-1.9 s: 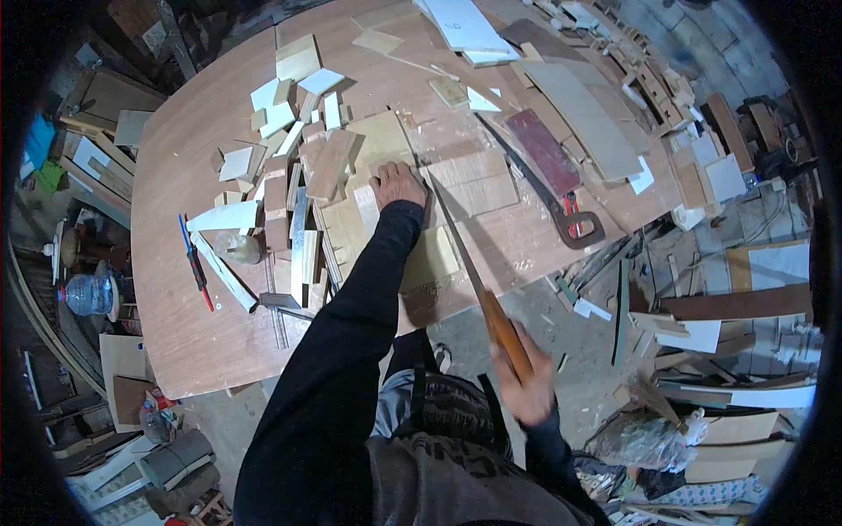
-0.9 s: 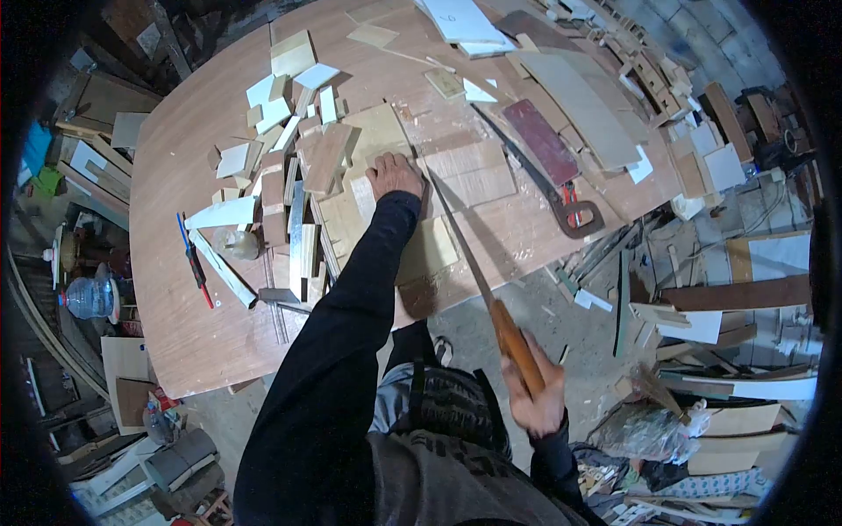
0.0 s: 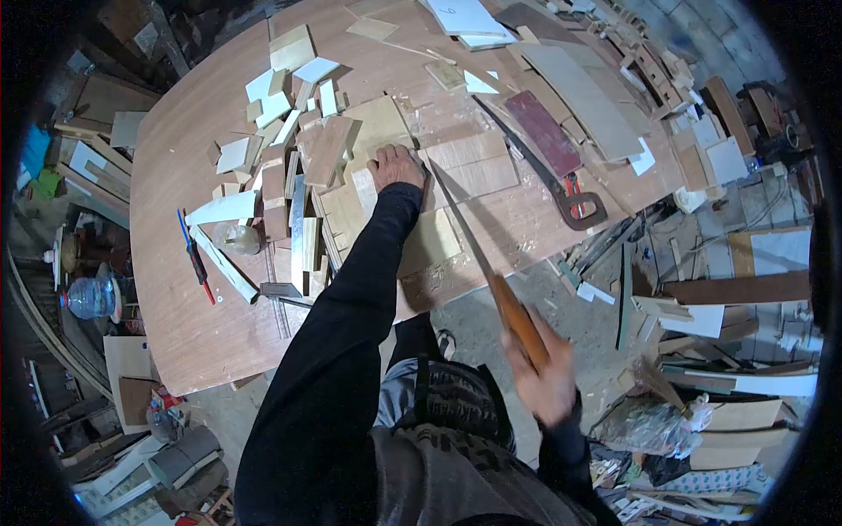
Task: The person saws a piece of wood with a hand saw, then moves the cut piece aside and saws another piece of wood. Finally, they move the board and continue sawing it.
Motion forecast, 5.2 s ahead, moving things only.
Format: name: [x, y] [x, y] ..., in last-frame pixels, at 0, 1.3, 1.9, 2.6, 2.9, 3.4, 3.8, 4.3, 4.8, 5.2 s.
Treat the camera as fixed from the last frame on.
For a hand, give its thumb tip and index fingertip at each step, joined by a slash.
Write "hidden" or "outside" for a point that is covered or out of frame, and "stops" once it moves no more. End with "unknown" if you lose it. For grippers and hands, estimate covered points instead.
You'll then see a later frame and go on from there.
hand saw with wooden handle: [487, 268] [488, 274] [491, 260] [507, 302] [555, 289] [568, 275] [577, 279] [571, 274] [587, 268] [565, 260]
rectangular plywood board with pencil lines: [437, 174] [438, 175] [439, 174] [441, 173] [438, 175] [438, 170] [446, 222] [452, 217] [461, 212] [433, 211]
left hand: [406, 163]/[399, 158] [417, 157]/[406, 152] [416, 157]/[405, 154] [418, 157]/[408, 154] [420, 163]/[407, 154] [408, 202]/[402, 190] [451, 257]/[450, 243] [450, 236]/[446, 219] [480, 236]/[470, 179] [455, 189]/[393, 175]
right hand: [502, 338]/[513, 304] [523, 341]/[536, 317] [522, 329]/[533, 309] [544, 393]/[562, 369] [575, 388]/[584, 366] [589, 367]/[593, 349] [599, 373]/[599, 355] [594, 362]/[593, 345] [600, 355]/[607, 339] [585, 347]/[590, 332]

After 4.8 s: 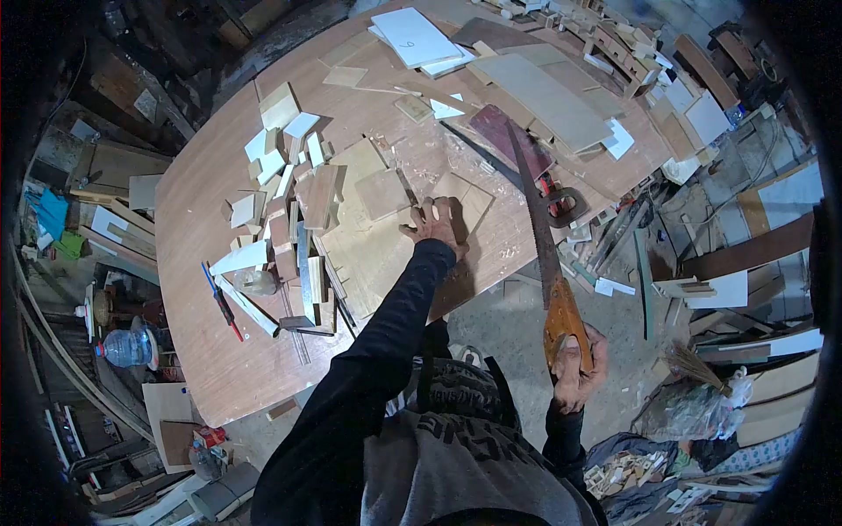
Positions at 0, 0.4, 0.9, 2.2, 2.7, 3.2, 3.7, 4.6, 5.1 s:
hand saw with wooden handle: [549, 260] [525, 257] [501, 257] [474, 244] [466, 263] [464, 275] [455, 275] [446, 267] [441, 268]
rectangular plywood board with pencil lines: [441, 231] [414, 235] [407, 243] [390, 200] [410, 205] stops
left hand: [462, 250]/[444, 200] [429, 212]/[374, 209] [412, 233]/[363, 219] [390, 235]/[369, 179] [413, 241]/[382, 189] [406, 206]/[384, 187] [401, 199]/[385, 184] [400, 189]/[389, 188] [399, 186]/[388, 188]
right hand: [574, 343]/[584, 326] [559, 337]/[565, 322] [538, 329]/[543, 317] [515, 310]/[520, 298] [506, 323]/[516, 308] [502, 338]/[513, 322] [482, 338]/[493, 312] [474, 329]/[484, 300] [469, 327]/[474, 299]

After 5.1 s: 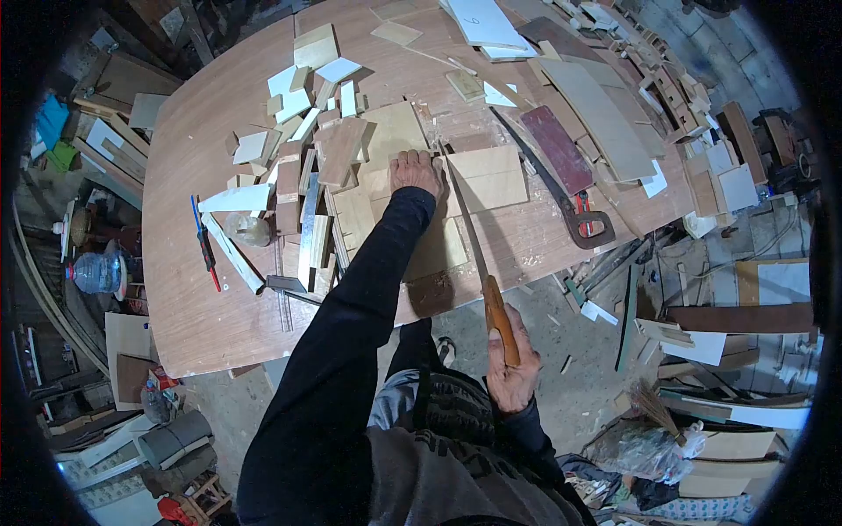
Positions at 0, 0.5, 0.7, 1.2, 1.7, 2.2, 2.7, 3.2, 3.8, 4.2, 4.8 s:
hand saw with wooden handle: [482, 267] [496, 295] [484, 269] [492, 284] [485, 269] [489, 279] [492, 268] [490, 259] [495, 268] [493, 268] [494, 258]
right hand: [497, 337]/[510, 308] [511, 370]/[525, 341] [496, 346]/[511, 318] [506, 357]/[518, 330] [499, 345]/[515, 313] [495, 356]/[513, 317] [508, 342]/[522, 304] [499, 340]/[515, 296] [498, 343]/[520, 300] [501, 340]/[522, 298] [505, 323]/[522, 281]

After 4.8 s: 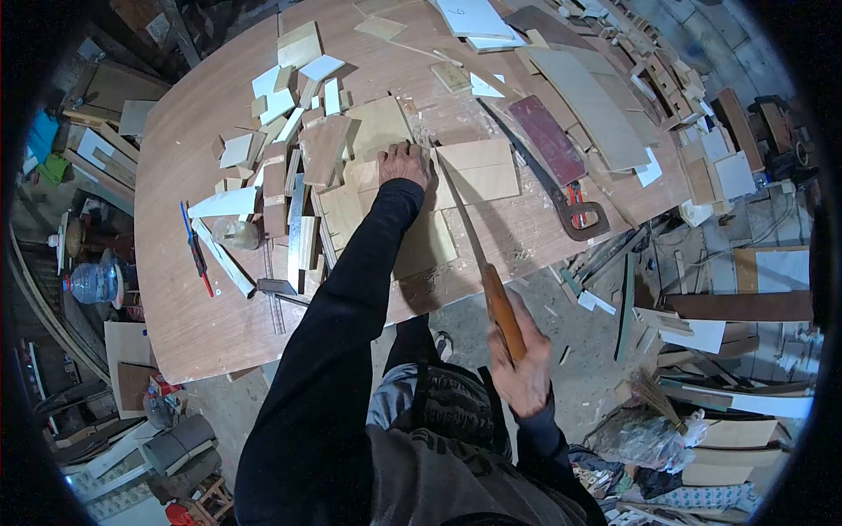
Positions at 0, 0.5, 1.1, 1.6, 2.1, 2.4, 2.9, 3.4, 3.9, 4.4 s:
hand saw with wooden handle: [480, 256] [478, 252] [483, 270] [473, 246] [481, 277] [479, 263] [488, 279] [482, 264] [474, 240] [473, 237]
right hand: [494, 323]/[510, 279] [495, 325]/[510, 287] [499, 327]/[509, 294] [495, 316]/[506, 281] [499, 349]/[512, 313] [497, 332]/[508, 296] [503, 338]/[515, 301] [507, 330]/[518, 292] [504, 314]/[513, 277] [498, 309]/[506, 271]

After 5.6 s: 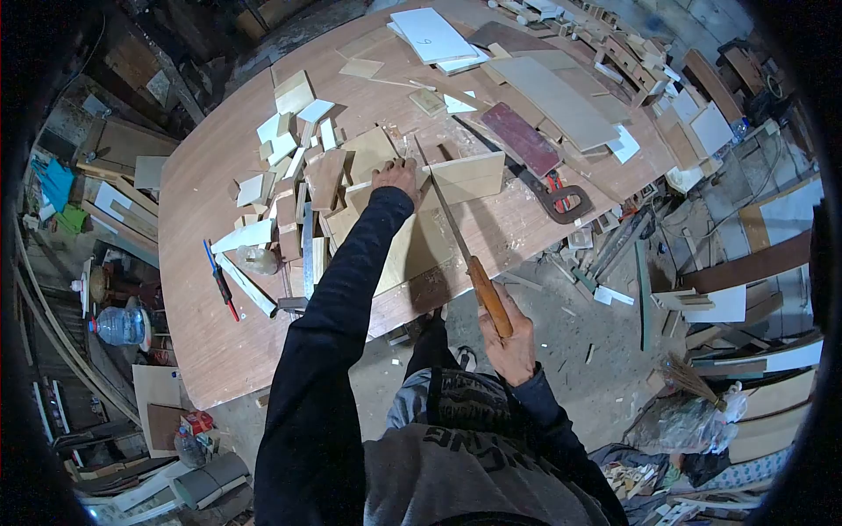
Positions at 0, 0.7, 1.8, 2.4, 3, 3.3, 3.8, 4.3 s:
hand saw with wooden handle: [464, 251] [484, 254] [464, 231] [465, 230] [467, 240] [464, 228] [471, 245] [468, 240]
left hand: [420, 192]/[409, 164] [431, 198]/[417, 175] [421, 183]/[408, 162] [427, 171]/[413, 163] [417, 160]/[410, 170] [412, 156]/[404, 165] [411, 157]/[407, 166] [416, 179]/[407, 167]
right hand: [485, 314]/[493, 282] [504, 314]/[509, 282] [482, 290]/[492, 260] [484, 291]/[492, 261] [485, 296]/[493, 266] [489, 281]/[494, 253] [495, 306]/[501, 270] [491, 303]/[499, 273]

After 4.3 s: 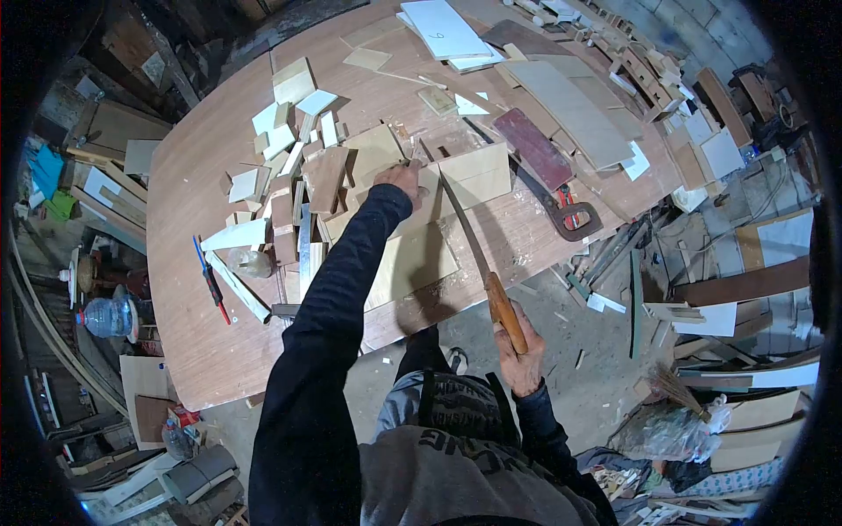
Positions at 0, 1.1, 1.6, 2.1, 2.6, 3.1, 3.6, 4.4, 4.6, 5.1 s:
hand saw with wooden handle: [482, 263] [555, 317] [547, 304] [519, 300] [521, 270] [515, 247] [468, 244] [471, 266] [468, 273] [468, 284]
rectangular plywood board with pencil lines: [434, 185] [437, 273] [429, 232] [434, 234] [437, 231] [418, 185] [418, 192] [425, 201] stops
left hand: [425, 188]/[416, 173] [454, 293]/[447, 240] [460, 274]/[404, 244] [431, 269]/[395, 242] [436, 213]/[457, 209] [422, 224]/[411, 154] [435, 227]/[399, 174] [409, 213]/[407, 187] [415, 204]/[397, 181] [414, 201]/[393, 176]
right hand: [502, 329]/[513, 299] [562, 391]/[578, 366] [556, 377]/[567, 356] [535, 365]/[548, 341] [532, 341]/[544, 319] [520, 320]/[536, 301] [487, 312]/[499, 288] [495, 331]/[505, 305] [493, 336]/[502, 311] [493, 349]/[503, 322]

